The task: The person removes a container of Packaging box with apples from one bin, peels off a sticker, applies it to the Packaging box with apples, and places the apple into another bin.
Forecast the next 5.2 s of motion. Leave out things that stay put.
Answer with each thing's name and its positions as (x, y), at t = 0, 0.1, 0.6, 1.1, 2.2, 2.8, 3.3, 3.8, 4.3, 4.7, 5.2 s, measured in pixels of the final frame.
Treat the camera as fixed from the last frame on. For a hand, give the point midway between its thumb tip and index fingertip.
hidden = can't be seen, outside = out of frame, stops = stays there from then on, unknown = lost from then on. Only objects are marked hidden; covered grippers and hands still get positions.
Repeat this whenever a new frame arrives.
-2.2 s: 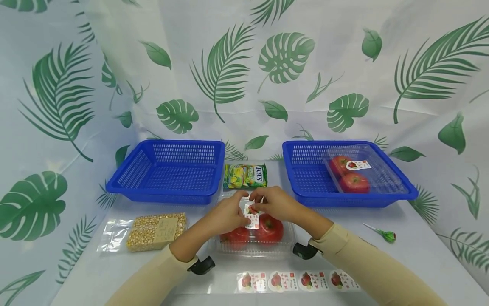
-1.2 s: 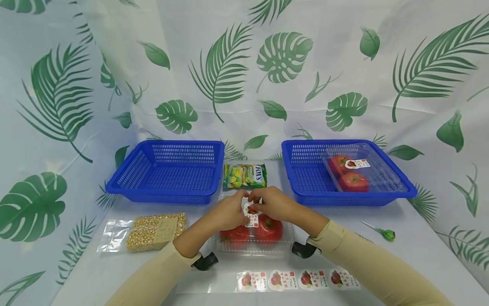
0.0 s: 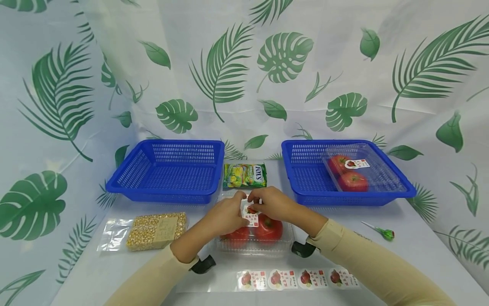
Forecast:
left hand: (256, 210) (256, 213) (252, 224) (254, 224) (257, 226) (250, 228) (250, 227) (248, 225) (238, 223) (227, 219) (223, 230)
right hand: (258, 206) (258, 206) (259, 208) (262, 220) (267, 230) (270, 233) (262, 224) (268, 232) (273, 217) (273, 203) (273, 199)

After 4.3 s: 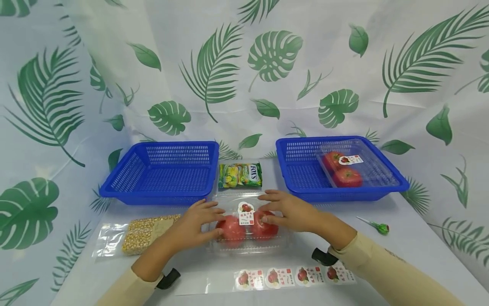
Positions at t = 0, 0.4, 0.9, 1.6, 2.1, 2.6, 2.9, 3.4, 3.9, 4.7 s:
left hand: (234, 223) (222, 219) (219, 230) (217, 235) (216, 235) (216, 237) (216, 242) (216, 237) (215, 233) (214, 217)
right hand: (268, 216) (268, 202) (268, 198) (269, 202) (270, 202) (270, 201) (271, 201) (275, 200) (280, 204) (285, 207)

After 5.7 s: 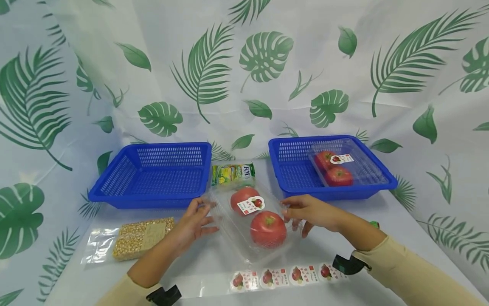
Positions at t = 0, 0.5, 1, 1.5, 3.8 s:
clear plastic box with two apples: (251, 218) (249, 210) (250, 203) (254, 191) (265, 170)
left hand: (219, 203) (224, 191) (228, 186) (233, 176) (248, 157)
right hand: (290, 208) (288, 205) (288, 197) (303, 177) unknown

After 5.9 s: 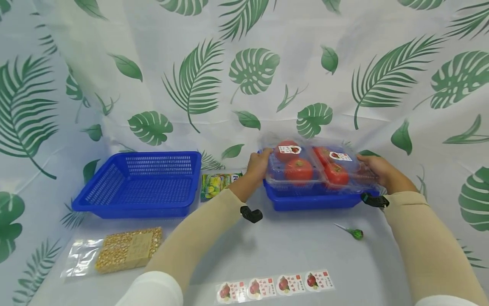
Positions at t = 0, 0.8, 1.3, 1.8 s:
clear plastic box with two apples: (293, 162) (294, 166) (292, 171) (293, 173)
right hand: (361, 159) (368, 158) (367, 159) (373, 162)

